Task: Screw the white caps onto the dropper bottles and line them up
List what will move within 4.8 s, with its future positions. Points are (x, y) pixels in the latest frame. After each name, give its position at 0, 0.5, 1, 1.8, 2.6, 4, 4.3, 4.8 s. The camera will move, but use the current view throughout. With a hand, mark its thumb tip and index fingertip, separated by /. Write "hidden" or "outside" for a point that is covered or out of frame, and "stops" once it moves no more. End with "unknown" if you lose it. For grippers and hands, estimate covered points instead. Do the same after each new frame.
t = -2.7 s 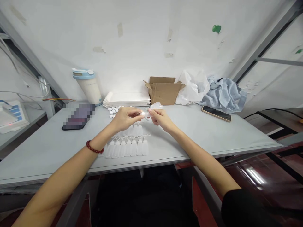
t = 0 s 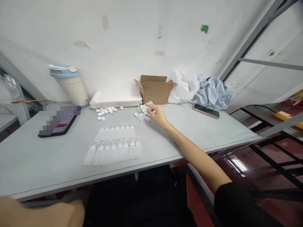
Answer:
translucent dropper bottle: (133, 132) (133, 132) (133, 132) (133, 132) (133, 132) (136, 121) (135, 120) (137, 119)
white bottle cap: hidden hidden hidden (105, 117) (120, 116) (129, 118) stops
right hand: (148, 110)/(145, 105) (147, 112)/(143, 107) (146, 115)/(142, 110) (146, 121)/(149, 123) (134, 130)/(141, 134) (133, 123)/(137, 121) stops

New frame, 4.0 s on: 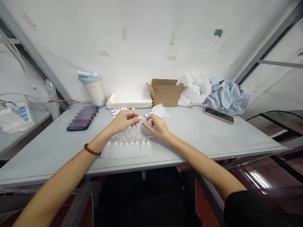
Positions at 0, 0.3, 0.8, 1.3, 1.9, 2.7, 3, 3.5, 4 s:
white bottle cap: (141, 118) (140, 118) (142, 117) (143, 117) (142, 119) (143, 119) (144, 120) (142, 120) (146, 122)
left hand: (143, 119)/(142, 120) (141, 120)/(143, 118) (143, 119)/(144, 114) (143, 118)/(142, 105) (143, 119)/(141, 120) (144, 118)/(140, 127) (146, 122)/(142, 130) (144, 118)/(139, 128) (148, 124)/(142, 131)
right hand: (143, 123)/(147, 121) (143, 123)/(147, 121) (144, 122)/(147, 120) (144, 122)/(147, 120) (146, 120)/(147, 119) (144, 121)/(147, 120) (148, 113)/(152, 120) (142, 123)/(144, 120) (148, 113)/(153, 124)

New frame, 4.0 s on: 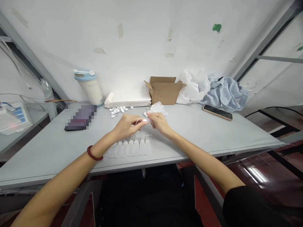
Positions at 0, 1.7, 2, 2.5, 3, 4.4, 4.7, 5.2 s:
translucent dropper bottle: (149, 120) (163, 115) hidden hidden hidden hidden hidden hidden
translucent dropper bottle: (148, 148) (148, 148) (148, 148) (154, 146) (152, 130) (144, 124) stops
white bottle cap: hidden hidden (131, 114) (135, 118) (137, 118) (140, 117) (140, 118) (140, 120)
right hand: (146, 112)/(152, 122) (164, 118)/(166, 117) (151, 132)/(159, 135) (149, 147)/(160, 147) (148, 129)/(155, 132) (144, 124)/(141, 126) stops

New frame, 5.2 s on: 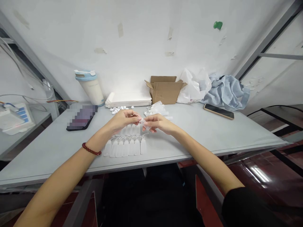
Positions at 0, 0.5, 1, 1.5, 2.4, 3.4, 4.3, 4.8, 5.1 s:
translucent dropper bottle: (145, 124) (146, 123) (146, 118) (146, 117) (146, 118) (146, 121) (161, 112) (162, 114) hidden
left hand: (142, 119)/(142, 119) (142, 120)/(143, 120) (143, 119)/(141, 124) (143, 120)/(142, 121) (144, 121)/(137, 127) (144, 125)/(135, 132) (113, 115)/(115, 111) (114, 117)/(117, 115) (120, 117)/(123, 114)
right hand: (144, 123)/(141, 126) (144, 122)/(149, 118) (145, 119)/(144, 117) (147, 114)/(148, 120) (146, 114)/(149, 119) (144, 117)/(150, 121) (164, 113)/(165, 110) (166, 114)/(164, 112) (147, 133)/(156, 138)

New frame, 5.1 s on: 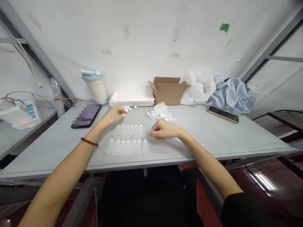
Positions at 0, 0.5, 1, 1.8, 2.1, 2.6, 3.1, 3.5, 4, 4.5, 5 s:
translucent dropper bottle: (145, 147) (145, 148) (151, 136) (150, 123) (150, 123) (149, 122) (149, 120) stops
white bottle cap: (124, 114) (135, 116) (137, 115) (146, 118) (145, 119) (145, 120) (144, 118) stops
left hand: (123, 116)/(126, 114) (138, 119)/(136, 117) (140, 118)/(138, 115) (148, 120)/(147, 118) (148, 120)/(146, 121) (146, 121)/(144, 123) (144, 117)/(143, 121) (145, 118)/(143, 119) (144, 114)/(142, 122) (146, 119)/(146, 118) (146, 117)/(143, 124)
right hand: (149, 134)/(158, 139) (143, 145)/(154, 148) (149, 134)/(157, 139) (147, 124)/(151, 124) (147, 123)/(151, 123) (146, 125)/(148, 123) (148, 123)/(147, 118) (147, 119)/(146, 118) (147, 118)/(144, 118) (148, 117)/(151, 125) (148, 116)/(151, 124)

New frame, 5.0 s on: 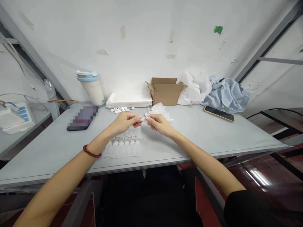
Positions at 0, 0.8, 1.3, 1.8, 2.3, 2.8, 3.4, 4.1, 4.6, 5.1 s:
translucent dropper bottle: (146, 120) (146, 118) (148, 116) (148, 118) (164, 109) (162, 113) hidden hidden hidden hidden
translucent dropper bottle: (138, 149) (138, 149) (138, 149) (138, 149) (138, 149) (138, 149) (138, 150) (151, 131) (146, 123) (145, 122)
white bottle cap: hidden hidden hidden hidden hidden (124, 112) (124, 115) (131, 114) (141, 115) (143, 116)
left hand: (144, 117)/(141, 125) (143, 114)/(140, 123) (144, 115)/(143, 122) (145, 117)/(142, 125) (121, 108)/(122, 105) (122, 114)/(127, 112) (124, 116)/(126, 116) (132, 115)/(131, 114) (142, 117)/(143, 114) (144, 118)/(143, 115)
right hand: (145, 117)/(150, 125) (145, 119)/(145, 117) (148, 115)/(146, 118) (147, 117)/(151, 123) (163, 109)/(162, 109) (161, 115)/(160, 112) (136, 146)/(148, 147) (150, 131)/(155, 136) (146, 128)/(144, 129) (146, 127)/(145, 129)

